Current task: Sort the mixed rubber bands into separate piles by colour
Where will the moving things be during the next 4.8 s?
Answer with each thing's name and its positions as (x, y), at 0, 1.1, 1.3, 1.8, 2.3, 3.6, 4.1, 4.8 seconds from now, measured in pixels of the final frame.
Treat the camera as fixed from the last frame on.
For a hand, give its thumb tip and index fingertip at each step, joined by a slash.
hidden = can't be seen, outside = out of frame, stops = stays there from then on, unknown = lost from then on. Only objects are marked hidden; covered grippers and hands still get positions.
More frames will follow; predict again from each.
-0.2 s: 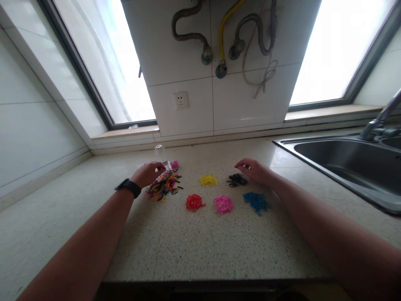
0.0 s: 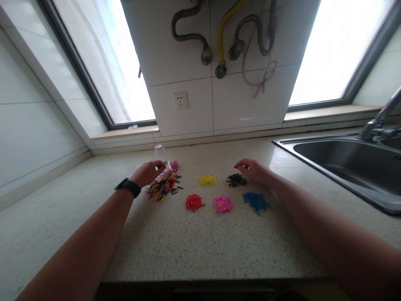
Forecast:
pink rubber band: (167, 167) (232, 180) (232, 180) (222, 197) (227, 203) hidden hidden hidden
black rubber band: (180, 188) (180, 188) (180, 188) (180, 188) (180, 188) (180, 188) (179, 188) (215, 167)
left hand: (166, 168)/(165, 170) (227, 183)/(229, 189) (225, 181)/(226, 187) (220, 199)/(222, 197) (225, 208)/(229, 205) outside/(258, 294) outside/(263, 291) outside/(258, 292)
right hand: (239, 168)/(234, 168) (238, 169)/(233, 170) (237, 170)/(233, 170) (237, 171)/(233, 172) (237, 171)/(233, 172) (202, 185)/(193, 175) (184, 195)/(182, 197) (218, 170)/(218, 168)

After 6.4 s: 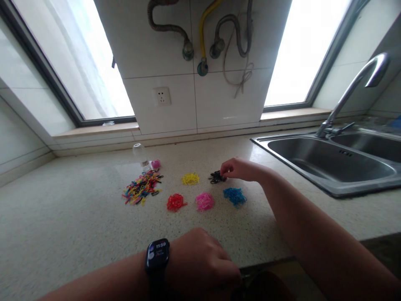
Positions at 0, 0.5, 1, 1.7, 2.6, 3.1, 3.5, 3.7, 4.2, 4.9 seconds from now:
yellow rubber band: hidden hidden hidden hidden hidden hidden hidden hidden (151, 171) (178, 178)
left hand: (236, 294)/(230, 284) (235, 294)/(232, 285) (233, 294)/(231, 283) (232, 291)/(226, 282) (152, 175)/(154, 176) (148, 176)/(152, 177) (149, 177)/(151, 177) (151, 177)/(150, 178) (150, 177)/(146, 178) (178, 179)/(174, 179)
right hand: (225, 176)/(222, 177) (225, 169)/(223, 169) stops

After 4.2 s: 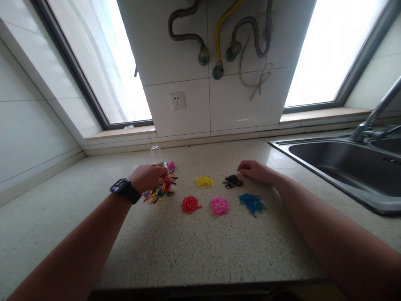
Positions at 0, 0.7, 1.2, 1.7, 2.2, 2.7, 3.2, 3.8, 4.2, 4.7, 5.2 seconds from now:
yellow rubber band: (167, 172) (193, 180) (239, 226) (230, 221) (229, 225) (231, 229) (232, 232) (233, 233) (233, 234) (233, 234) (225, 213)
left hand: (165, 178)/(162, 179) (194, 181)/(190, 181) (239, 231)/(232, 230) (229, 223)/(227, 224) (228, 225)/(226, 226) (230, 231)/(228, 229) (231, 233)/(229, 232) (233, 234)/(230, 235) (233, 234)/(230, 235) (233, 234)/(230, 235) (223, 213)/(220, 215)
right hand: (241, 172)/(238, 172) (241, 172)/(239, 172) (240, 172)/(238, 172) (239, 172)/(238, 172) (239, 173)/(238, 173) (239, 173)/(237, 174) (237, 172)/(238, 174) (235, 167)/(237, 175) (235, 166)/(238, 174) stops

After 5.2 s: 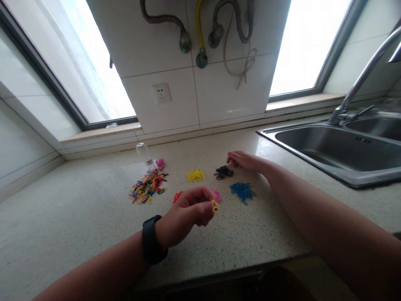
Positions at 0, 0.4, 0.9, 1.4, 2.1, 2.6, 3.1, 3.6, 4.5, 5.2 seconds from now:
yellow rubber band: (215, 205) (189, 168) (173, 170) (177, 175) (182, 178) (184, 179) (188, 178) (188, 177) hidden hidden
left hand: (213, 205)/(210, 208) (188, 169)/(186, 172) (176, 168)/(173, 172) (176, 174)/(176, 175) (180, 178)/(181, 179) (182, 179)/(184, 179) stops

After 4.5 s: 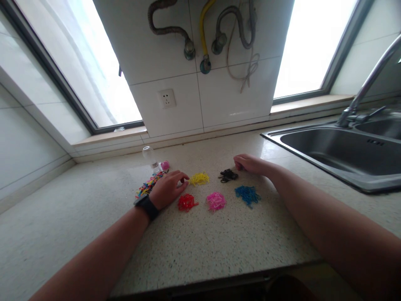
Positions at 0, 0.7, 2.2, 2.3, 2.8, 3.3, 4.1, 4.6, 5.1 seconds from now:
left hand: (187, 183)/(189, 180) (186, 182)/(189, 180) (186, 181)/(188, 180) (186, 180)/(189, 180) (186, 181)/(189, 180) (184, 176)/(186, 176) (139, 169)/(143, 172) (141, 168)/(146, 171) (141, 169)/(146, 170)
right hand: (233, 159)/(238, 169) (234, 159)/(239, 169) (234, 158)/(241, 166) (235, 158)/(241, 164) (236, 158)/(241, 164) (236, 157)/(241, 165) (233, 153)/(236, 163) (194, 173)/(195, 174) (168, 194)/(167, 190)

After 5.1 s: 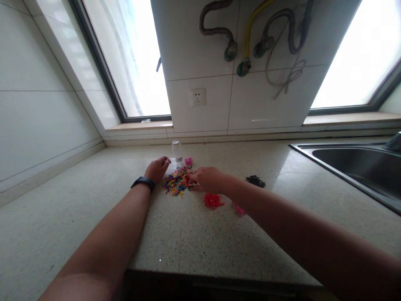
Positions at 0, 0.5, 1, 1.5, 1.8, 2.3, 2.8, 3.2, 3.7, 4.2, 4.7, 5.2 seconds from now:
black rubber band: hidden (192, 181) (190, 183) (194, 181) (225, 178) (239, 177) (236, 182) (236, 182) (245, 175) (247, 173) (249, 171) (256, 172)
left hand: (168, 161)/(171, 163) (168, 161)/(171, 163) (168, 161)/(171, 164) (168, 162)/(170, 164) (169, 162)/(171, 164) (180, 159)/(180, 161) (234, 185)/(237, 180) (233, 185)/(233, 184) (230, 180)/(228, 182) (232, 181)/(229, 184) (233, 181)/(229, 185) (234, 185)/(231, 188)
right hand: (194, 189)/(193, 185) (195, 187)/(195, 187) (194, 186)/(194, 186) (201, 183)/(198, 183) (228, 181)/(228, 181) (242, 180)/(242, 180) (240, 187)/(238, 186) (241, 186)/(239, 185) (247, 181)/(249, 179) (247, 181)/(249, 178) (249, 176)/(248, 176) (260, 175)/(259, 175)

